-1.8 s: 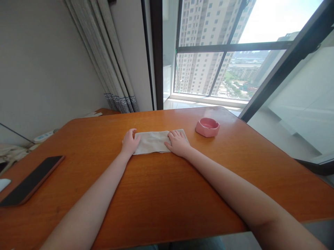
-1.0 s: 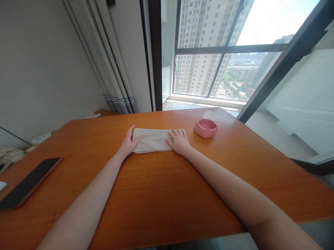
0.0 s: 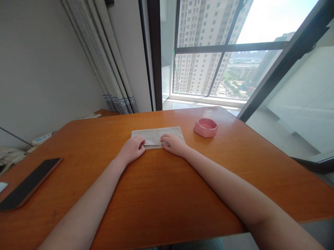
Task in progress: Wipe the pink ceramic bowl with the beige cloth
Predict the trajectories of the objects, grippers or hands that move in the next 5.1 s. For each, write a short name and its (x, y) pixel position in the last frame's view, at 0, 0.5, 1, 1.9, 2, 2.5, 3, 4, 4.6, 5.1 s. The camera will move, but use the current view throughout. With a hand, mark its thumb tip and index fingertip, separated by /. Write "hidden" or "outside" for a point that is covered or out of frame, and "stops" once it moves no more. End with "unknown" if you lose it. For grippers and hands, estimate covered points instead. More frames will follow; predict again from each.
beige cloth: (157, 138) (156, 138) (157, 138) (148, 141) (147, 140) (148, 142) (150, 143) (227, 151) (230, 153) (230, 153)
left hand: (143, 147)/(144, 147) (147, 145)/(149, 139) (138, 142)/(133, 145) (127, 137)/(123, 135) (128, 139)/(120, 134) (156, 150)/(163, 136) (160, 153)/(163, 137) (145, 136)/(149, 144) (156, 151)/(151, 153) (157, 150)/(152, 153)
right hand: (163, 145)/(160, 144) (165, 137)/(166, 131) (167, 139)/(169, 132) (164, 141)/(166, 135) (164, 141)/(166, 135) (156, 149)/(157, 140) (167, 137)/(163, 131) (227, 155)/(230, 156) (159, 148)/(156, 144) (159, 149)/(157, 150)

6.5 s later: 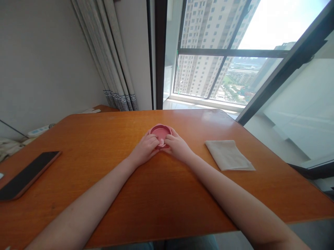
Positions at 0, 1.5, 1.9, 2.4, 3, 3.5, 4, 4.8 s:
beige cloth: (228, 155) hidden (146, 148) (106, 155) stops
pink ceramic bowl: (161, 135) (113, 130) stops
left hand: (160, 149)/(159, 147) (134, 133)/(136, 125) (176, 171)/(180, 157) (134, 161)/(134, 149) (168, 147)/(165, 148) (167, 146)/(166, 148) (167, 146)/(167, 148) (119, 135)/(115, 134)

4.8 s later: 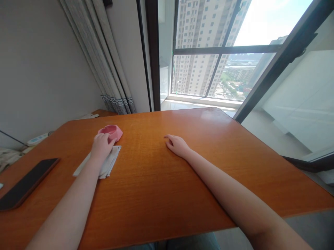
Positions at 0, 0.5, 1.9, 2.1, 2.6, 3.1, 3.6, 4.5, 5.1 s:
beige cloth: (104, 164) (104, 164) (108, 160) (116, 163) (148, 151) (158, 136) (155, 150) stops
pink ceramic bowl: (111, 133) (140, 134) (151, 142) (151, 142) (149, 142) (148, 142) (152, 140) (149, 138) (150, 137)
left hand: (115, 139)/(112, 138) (143, 143)/(139, 142) (107, 151)/(104, 149) (117, 152)/(121, 147) (149, 134)/(152, 135) (147, 139)/(145, 133) (149, 141)/(145, 132) (149, 143)/(142, 132) (150, 144)/(138, 130)
right hand: (167, 142)/(164, 138) (166, 140)/(165, 131) (166, 137)/(165, 132) (166, 138)/(165, 136) (156, 151)/(153, 150) (167, 143)/(162, 139) (156, 150)/(156, 150) stops

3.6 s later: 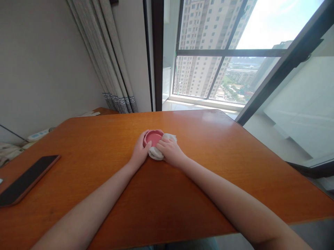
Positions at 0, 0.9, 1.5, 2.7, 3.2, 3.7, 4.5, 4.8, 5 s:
pink ceramic bowl: (154, 140) (152, 138) (153, 137) (152, 138) (153, 137) (148, 136) (153, 138) (155, 138) (155, 136)
right hand: (159, 150)/(158, 151) (158, 148)/(159, 150) (157, 148)/(156, 149) (157, 149)/(157, 149) (160, 151)/(158, 150) (162, 149)/(153, 142) (158, 149)/(157, 149) stops

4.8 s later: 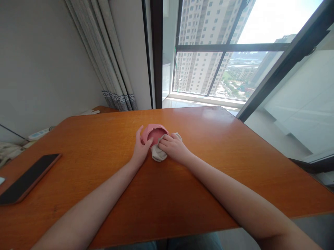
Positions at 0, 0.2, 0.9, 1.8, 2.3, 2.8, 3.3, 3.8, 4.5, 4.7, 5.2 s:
beige cloth: (160, 151) (160, 152) (159, 151) (159, 152) (160, 151) (161, 151) (163, 151) (163, 151) (160, 153) (160, 152) (166, 140)
left hand: (152, 139)/(144, 127) (156, 141)/(144, 127) (152, 140)/(145, 128) (154, 141)/(143, 128) (154, 140)/(142, 126) (155, 140)/(142, 126) (153, 139)/(147, 128) (152, 141)/(146, 127) (154, 140)/(146, 129) (152, 139)/(150, 134) (151, 139)/(150, 134)
right hand: (161, 146)/(161, 148) (159, 147)/(160, 148) (159, 147)/(160, 148) (159, 147)/(160, 148) (161, 146)/(162, 147) (160, 146)/(161, 147) (162, 145)/(164, 147) (162, 146)/(163, 147) (161, 147)/(162, 148) (162, 147)/(159, 147) (167, 143)/(160, 133)

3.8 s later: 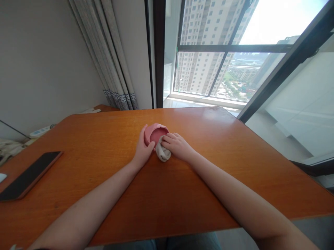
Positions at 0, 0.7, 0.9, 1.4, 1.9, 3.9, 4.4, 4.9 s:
beige cloth: (163, 151) (161, 152) (161, 151) (167, 140) (159, 148) (162, 146) (164, 149) (161, 149)
left hand: (153, 140)/(147, 126) (155, 139)/(147, 128) (153, 139)/(151, 133) (152, 138)/(151, 133) (148, 136)/(146, 134) (151, 132)/(154, 127) (151, 134)/(152, 129) (149, 132)/(153, 130)
right hand: (163, 145)/(164, 146) (162, 146)/(163, 148) (163, 146)/(160, 146) (168, 142)/(161, 132) (162, 150)/(154, 141) (164, 145)/(164, 145) (164, 145)/(164, 147) (162, 146)/(162, 147)

